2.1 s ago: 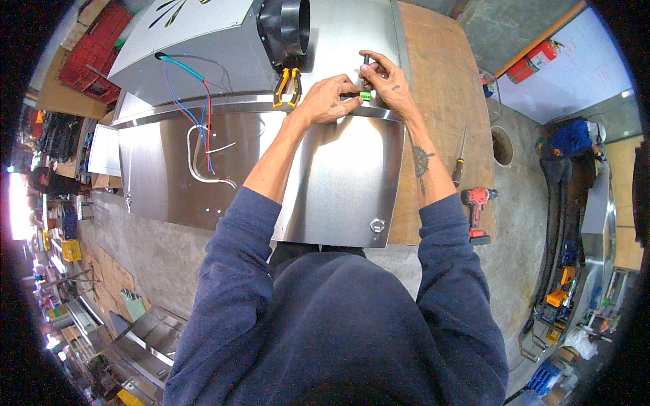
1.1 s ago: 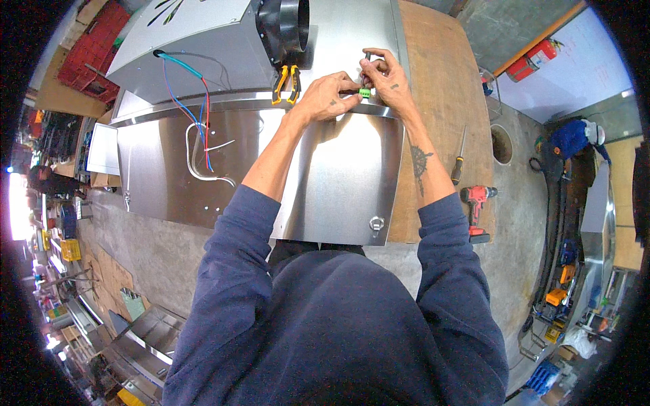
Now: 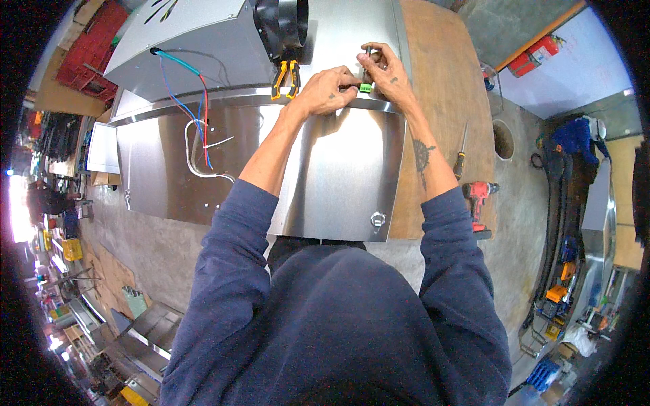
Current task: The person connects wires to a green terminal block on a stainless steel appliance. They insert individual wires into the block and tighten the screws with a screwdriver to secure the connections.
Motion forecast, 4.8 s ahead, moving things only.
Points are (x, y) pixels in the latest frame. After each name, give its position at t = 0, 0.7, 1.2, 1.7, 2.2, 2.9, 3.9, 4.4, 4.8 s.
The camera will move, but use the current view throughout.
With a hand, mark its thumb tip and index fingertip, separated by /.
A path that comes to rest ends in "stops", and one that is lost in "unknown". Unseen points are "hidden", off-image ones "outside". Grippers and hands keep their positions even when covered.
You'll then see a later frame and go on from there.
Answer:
small black precision screwdriver: (367, 62) (367, 62) (367, 61) (366, 61) (368, 61) (368, 61) (381, 55) (376, 59) (371, 58)
right hand: (362, 57)/(363, 48) (360, 60)/(363, 49) (362, 58)/(363, 48) (361, 58)/(362, 49) (363, 57)/(363, 48) (365, 58)/(365, 48) (379, 54)/(381, 43) (374, 58)/(374, 47) (370, 57)/(370, 47)

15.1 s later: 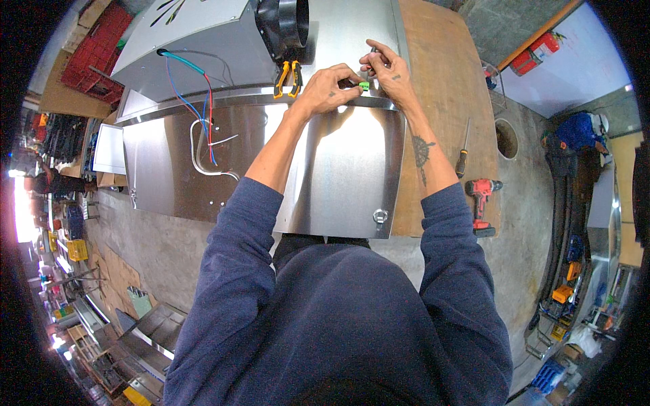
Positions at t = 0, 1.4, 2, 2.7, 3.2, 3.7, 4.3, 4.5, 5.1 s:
green terminal block: (364, 86) (364, 85) (364, 86) (363, 85) (364, 86) (342, 80) (345, 82) (361, 85) (365, 85)
small black precision screwdriver: (371, 58) (372, 59) (369, 58) (367, 56) (367, 57) (352, 54) (353, 57) (363, 60) (368, 58)
left hand: (359, 91)/(358, 83) (359, 91)/(358, 83) (359, 91)/(356, 82) (358, 90)/(356, 83) (359, 90)/(357, 83) (336, 83)/(335, 77) (340, 84)/(340, 76) (354, 91)/(351, 83) (358, 90)/(358, 82)
right hand: (368, 53)/(366, 46) (367, 58)/(368, 47) (362, 59)/(364, 46) (362, 57)/(359, 47) (362, 56)/(359, 46) (341, 57)/(344, 47) (345, 58)/(346, 46) (357, 57)/(356, 46) (362, 56)/(360, 43)

